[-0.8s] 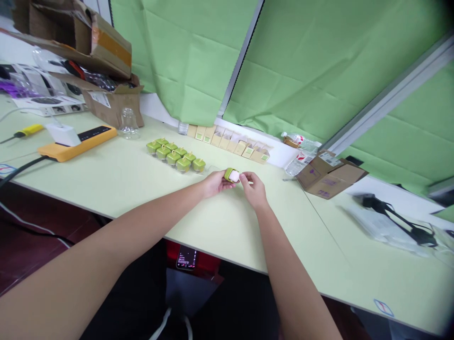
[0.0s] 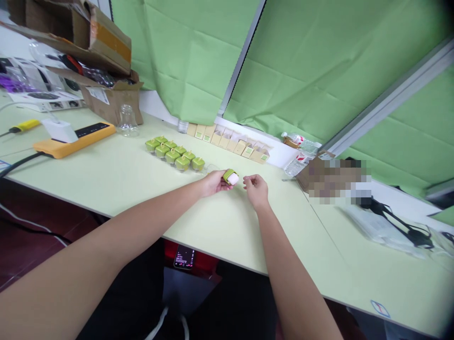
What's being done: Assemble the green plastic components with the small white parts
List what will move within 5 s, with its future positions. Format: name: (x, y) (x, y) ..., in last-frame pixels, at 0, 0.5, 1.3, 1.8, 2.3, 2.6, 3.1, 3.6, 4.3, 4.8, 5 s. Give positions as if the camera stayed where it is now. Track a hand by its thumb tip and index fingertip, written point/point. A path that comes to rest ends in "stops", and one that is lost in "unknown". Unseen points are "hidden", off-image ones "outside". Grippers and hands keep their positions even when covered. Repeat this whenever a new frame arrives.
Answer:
green plastic lid with white insert: (230, 177) (232, 179) (232, 180) (232, 180) (233, 186) (234, 186) (236, 184) (245, 179) (239, 178) stops
small clear plastic cup: (211, 169) (211, 169) (211, 169) (211, 169) (211, 169) (211, 169) (211, 169) (220, 177) (234, 189) stops
left hand: (230, 170)/(237, 178) (231, 172)/(237, 180) (232, 172)/(237, 181) (232, 172)/(237, 180) (236, 176)/(232, 188) (241, 177)/(232, 188) (240, 168)/(237, 179) (225, 181)/(231, 173) (233, 194)/(234, 186) (236, 192)/(230, 187) (235, 192)/(230, 187)
right hand: (244, 176)/(245, 180) (243, 181)/(243, 182) (247, 180)/(245, 181) (246, 181)/(247, 181) (236, 177)/(235, 178) (236, 181)/(235, 178) (237, 176)/(238, 178) (249, 172)/(251, 175) (244, 172)/(244, 175) (239, 174)/(239, 177) (240, 174)/(239, 176)

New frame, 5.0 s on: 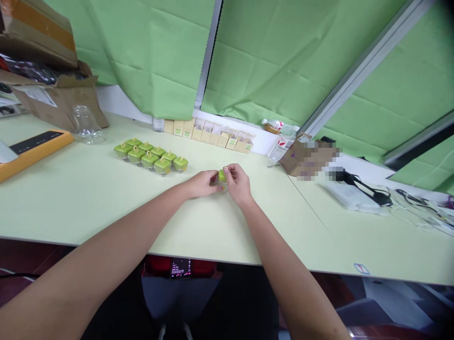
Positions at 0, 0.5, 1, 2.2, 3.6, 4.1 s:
left hand: (223, 189)/(217, 184) (223, 189)/(216, 183) (224, 188)/(221, 180) (224, 184)/(224, 179) (224, 183)/(223, 178) (223, 181)/(222, 175)
right hand: (225, 170)/(225, 172) (224, 170)/(224, 172) (222, 172)/(224, 175) stops

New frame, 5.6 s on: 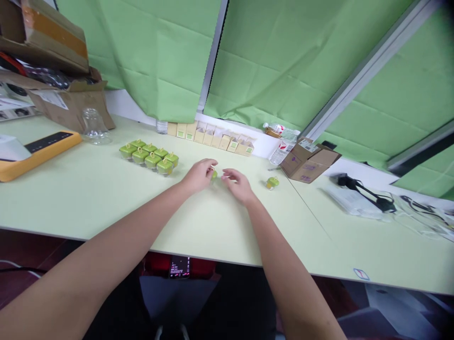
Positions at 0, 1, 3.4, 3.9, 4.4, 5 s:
green plastic lid: (214, 174) (238, 169) (232, 176) (231, 177) (226, 179) (221, 185)
small clear plastic cup: (214, 180) (210, 176) (201, 169) stops
small white plastic part: hidden (234, 172) (229, 182) (229, 183) (225, 184) (224, 188)
left hand: (210, 172)/(218, 165) (217, 182)/(216, 170) unknown
right hand: (227, 175)/(226, 173) (242, 165)/(240, 164) (226, 177)/(229, 176) (226, 177)/(227, 177) (223, 181)/(223, 180) (221, 185)/(220, 187)

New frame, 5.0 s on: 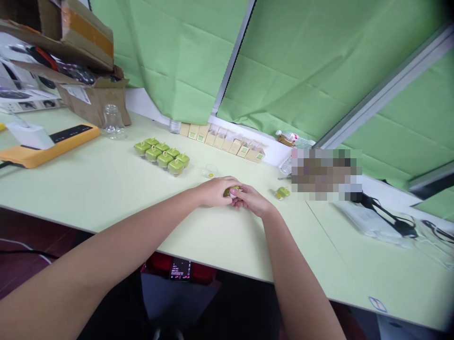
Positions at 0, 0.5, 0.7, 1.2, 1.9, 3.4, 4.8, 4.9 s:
small white plastic part: (233, 194) (234, 195) (234, 194) (235, 193) (238, 192) (244, 189) hidden hidden
left hand: (231, 198)/(246, 189) (233, 197)/(245, 190) (233, 199)/(244, 191) (233, 201)/(238, 189) (230, 199)/(236, 190) (231, 191)/(232, 180) (231, 191)/(237, 182) (231, 190)/(237, 182)
right hand: (231, 191)/(229, 192) (230, 194)/(228, 192) (231, 194)/(229, 193) (233, 194)/(232, 195) (236, 191)/(237, 194) (235, 188)/(241, 187) (230, 186)/(230, 187) (230, 185)/(230, 186)

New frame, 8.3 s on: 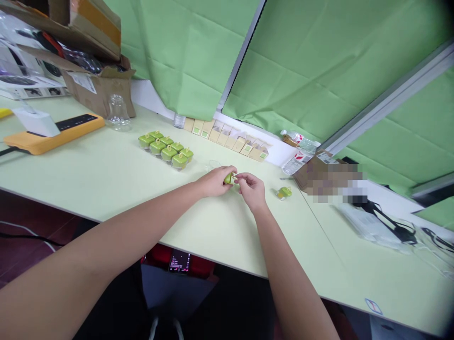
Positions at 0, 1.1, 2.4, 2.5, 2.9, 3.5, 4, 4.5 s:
green plastic lid: (229, 178) (227, 179) (222, 183) stops
left hand: (230, 185)/(238, 176) (231, 184)/(234, 179) (227, 191)/(229, 183) (227, 191)/(228, 184) (230, 178)/(228, 174) (218, 164)/(208, 171) (218, 169)/(209, 174) (224, 187)/(219, 180)
right hand: (239, 179)/(236, 177) (234, 178)/(233, 179) (235, 189)/(233, 191) (235, 189)/(234, 193) (236, 188)/(235, 193) (241, 184)/(240, 187) (246, 183)/(244, 184) (233, 190)/(231, 190)

